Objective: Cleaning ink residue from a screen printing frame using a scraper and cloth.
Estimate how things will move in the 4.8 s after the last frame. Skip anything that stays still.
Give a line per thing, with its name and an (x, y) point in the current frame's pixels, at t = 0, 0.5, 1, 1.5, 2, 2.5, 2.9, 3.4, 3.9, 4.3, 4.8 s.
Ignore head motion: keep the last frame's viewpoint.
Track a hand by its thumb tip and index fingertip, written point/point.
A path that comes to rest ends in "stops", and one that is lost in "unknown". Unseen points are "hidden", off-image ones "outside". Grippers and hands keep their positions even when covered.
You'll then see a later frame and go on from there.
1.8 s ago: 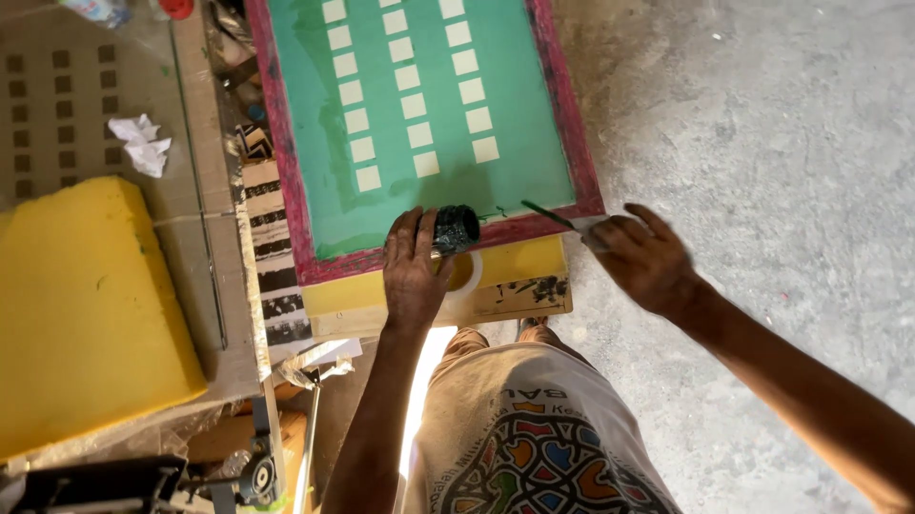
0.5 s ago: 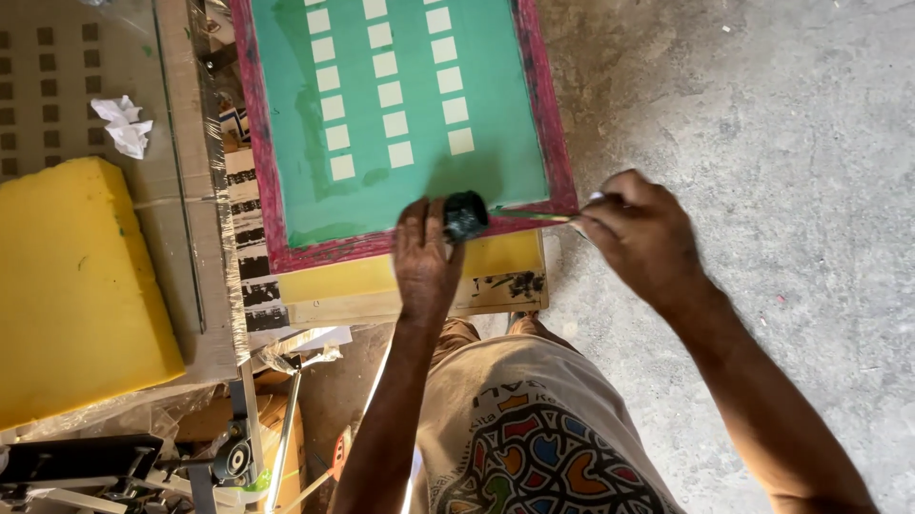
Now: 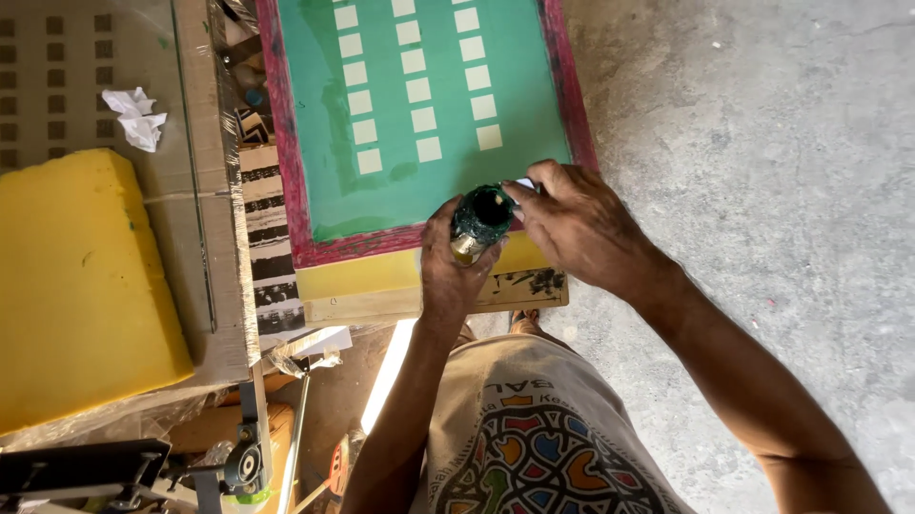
dark green ink jar: (480, 221) (314, 217) (310, 230) (298, 237) (295, 281) (305, 289) (316, 294) (325, 309) (348, 313) (360, 301) (374, 271)
white card scraper: (523, 186) (560, 179) (564, 183) (511, 182) (456, 206) (449, 173) (468, 171) (492, 195) (499, 170) (538, 176) (558, 183)
left hand: (501, 242)/(458, 199) (347, 233)/(291, 205) (341, 235)/(281, 220) (334, 237)/(269, 231) (328, 273)/(259, 287) (338, 280)/(270, 295) (349, 286)/(284, 301) (360, 297)/(291, 314) (382, 301)/(317, 318) (393, 292)/(329, 310) (407, 268)/(341, 273)
right hand: (531, 218)/(513, 185) (565, 187)/(571, 179) (575, 191)/(572, 174) (516, 190)/(504, 174) (485, 197)/(465, 192) (474, 168)/(450, 172) (493, 173)/(469, 175) (519, 185)/(495, 191) (521, 179)/(499, 180) (563, 170)/(542, 174) (593, 189)/(566, 180)

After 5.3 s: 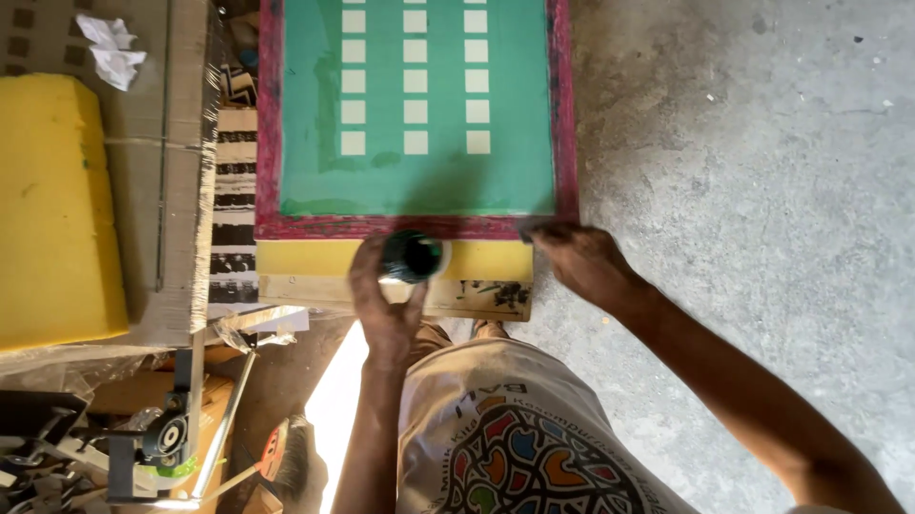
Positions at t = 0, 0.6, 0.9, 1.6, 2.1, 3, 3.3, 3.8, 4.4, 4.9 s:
dark green ink jar: (409, 258) (476, 228) (473, 223) (478, 211) (461, 226) (338, 238) (317, 230) (293, 239) (274, 230) (233, 210)
white card scraper: (530, 230) (538, 215) (559, 237) (622, 241) (547, 191) (512, 178) (546, 177) (556, 165) (539, 171) (452, 172)
thin ink-coated stick: hidden (512, 220) (526, 226) (567, 223) (479, 213) hidden hidden hidden hidden hidden
left hand: (428, 271)/(380, 245) (464, 249)/(469, 203) (463, 249)/(465, 199) (476, 236)/(465, 187) (483, 246)/(441, 201) (369, 250)/(307, 226) (352, 238)/(285, 219) (333, 239)/(263, 232) (312, 229)/(240, 221) (270, 214)/(200, 199)
right hand: (554, 237)/(538, 225) (527, 234)/(525, 221) (553, 237)/(553, 232) (612, 241)/(613, 231) (557, 204)/(551, 161) (539, 194)/(513, 178) (574, 188)/(551, 179) (573, 180)/(549, 165) (547, 191)/(545, 189) (473, 199)/(459, 172)

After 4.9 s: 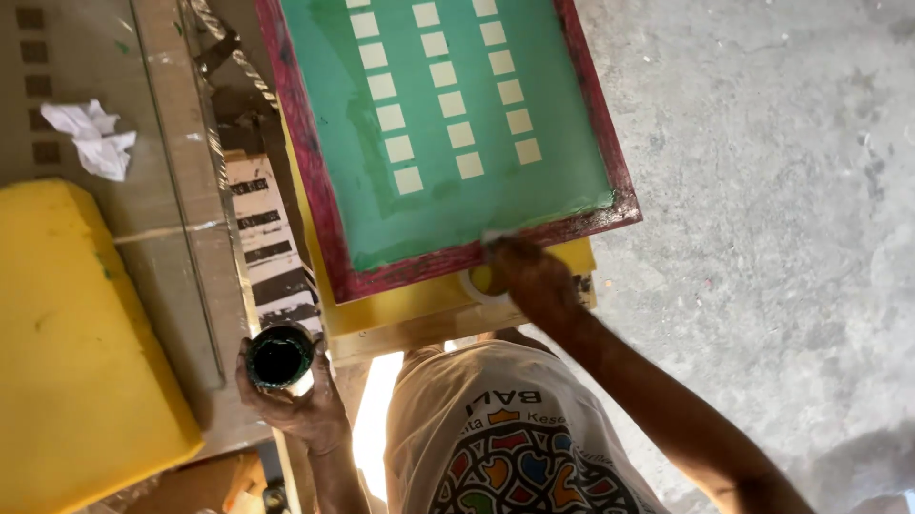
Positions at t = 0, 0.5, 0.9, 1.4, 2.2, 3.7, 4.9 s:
dark green ink jar: (280, 358) (268, 349) (255, 353) (242, 367) (257, 369) (413, 482) (242, 390)
white card scraper: (492, 238) (492, 239) (520, 217) (572, 190) (533, 240) hidden (385, 277)
left hand: (320, 347)/(241, 360) (311, 339)/(228, 347) (300, 338)/(219, 350) (293, 355)/(205, 371) (305, 344)/(217, 375) (438, 453)/outside (287, 371)/(199, 403)
right hand: (521, 260)/(500, 238) (509, 259)/(482, 245) (524, 242)/(506, 229) (584, 207)/(563, 202) (568, 252)/(548, 236) (589, 301)/(567, 291) (422, 283)/(391, 277)

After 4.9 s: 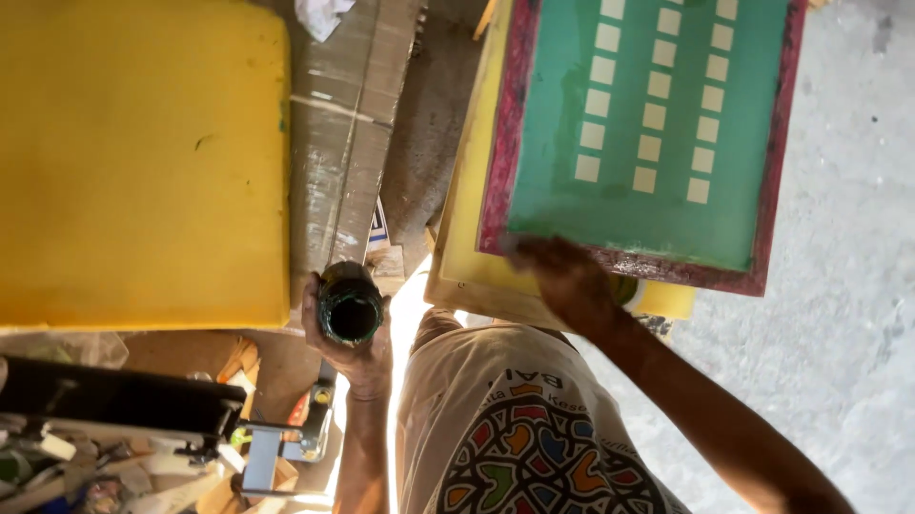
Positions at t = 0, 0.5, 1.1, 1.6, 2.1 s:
dark green ink jar: (349, 304) (348, 286) (378, 305) (383, 322) (340, 312)
white card scraper: (509, 246) (535, 238) (535, 257) (508, 256) (515, 68)
left hand: (391, 302)/(309, 302) (387, 284)/(314, 274) (415, 308)/(342, 299) (420, 320)/(348, 315) (377, 313)/(301, 302)
right hand: (542, 263)/(516, 247) (562, 251)/(533, 232) (555, 271)/(533, 252) (521, 270)/(505, 251) (519, 70)/(526, 77)

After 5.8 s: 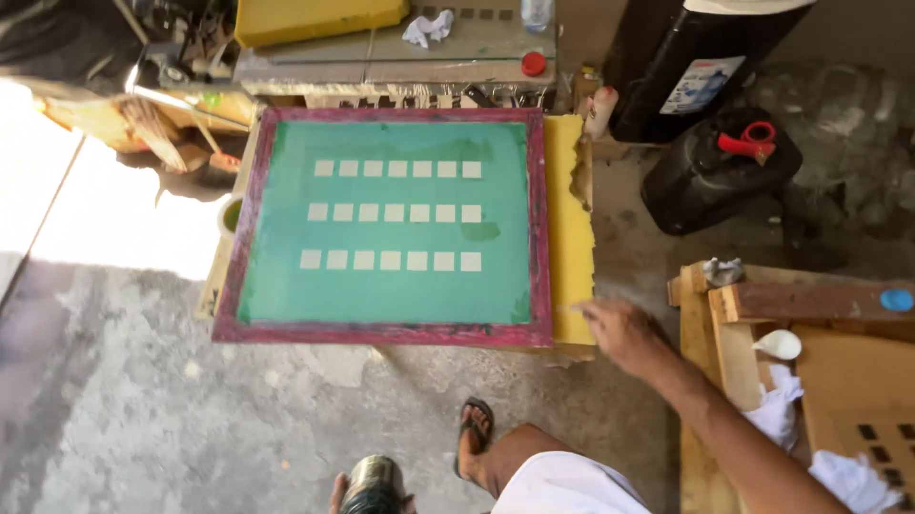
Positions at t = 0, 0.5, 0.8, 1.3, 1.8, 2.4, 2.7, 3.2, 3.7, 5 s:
dark green ink jar: hidden hidden hidden (592, 342) (594, 342) (464, 390) (394, 449) (375, 479) (366, 406) (416, 410)
white card scraper: (575, 307) (540, 99) (524, 112) (524, 155) (554, 221) (519, 296) (441, 280) (388, 354) (402, 302) (495, 400)
right hand: (587, 321)/(571, 307) (554, 101)/(535, 95) (546, 104)/(524, 110) (532, 129)/(516, 141) (558, 198)/(545, 205) (544, 281)/(517, 286) (466, 279)/(444, 273) (408, 347)/(388, 346) (427, 298)/(402, 295) (514, 402)/(497, 392)

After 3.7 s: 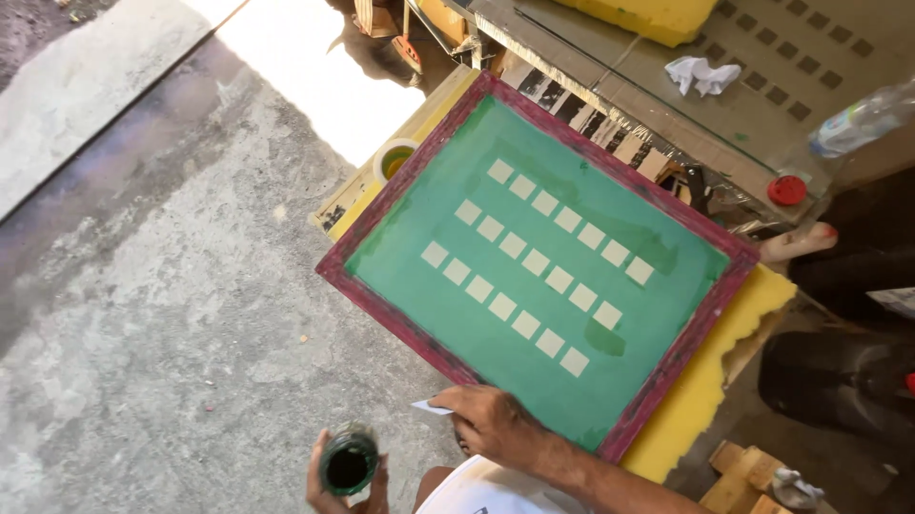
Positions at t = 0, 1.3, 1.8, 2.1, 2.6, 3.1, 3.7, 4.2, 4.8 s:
dark green ink jar: (349, 460) outside outside outside (817, 497) (769, 389) (836, 307) (857, 236) (809, 360)
white card scraper: (432, 407) outside outside outside (847, 437) (768, 210) (783, 222) (791, 229) (765, 360)
left hand: (384, 454)/(318, 445) outside/(363, 489) outside outside outside/(805, 467) (793, 405)/(755, 363) (866, 316)/(811, 291) (908, 251)/(833, 220) (842, 362)/(777, 347)
right hand: (458, 418)/(437, 401) outside outside outside (883, 454)/(870, 439) (795, 220)/(789, 214) (798, 199)/(785, 193) (803, 223)/(786, 222) (709, 113)/(704, 108)

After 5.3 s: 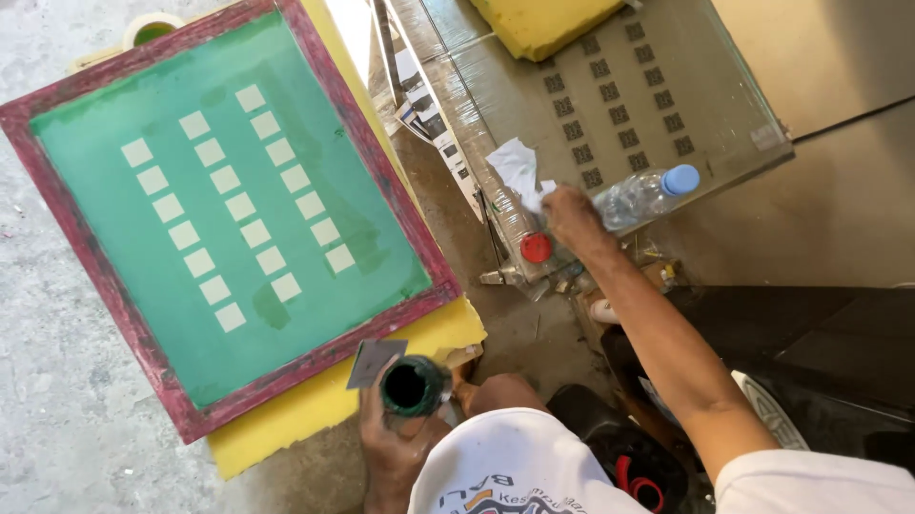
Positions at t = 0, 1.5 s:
dark green ink jar: (415, 387) (443, 393)
white card scraper: (375, 361) (422, 360)
crumpled white cloth: (519, 173) (509, 278)
red jar lid: (535, 248) (463, 398)
left hand: (445, 407)/(396, 363) (461, 416)/(423, 373)
right hand: (552, 206)/(547, 207) (480, 421)/(444, 383)

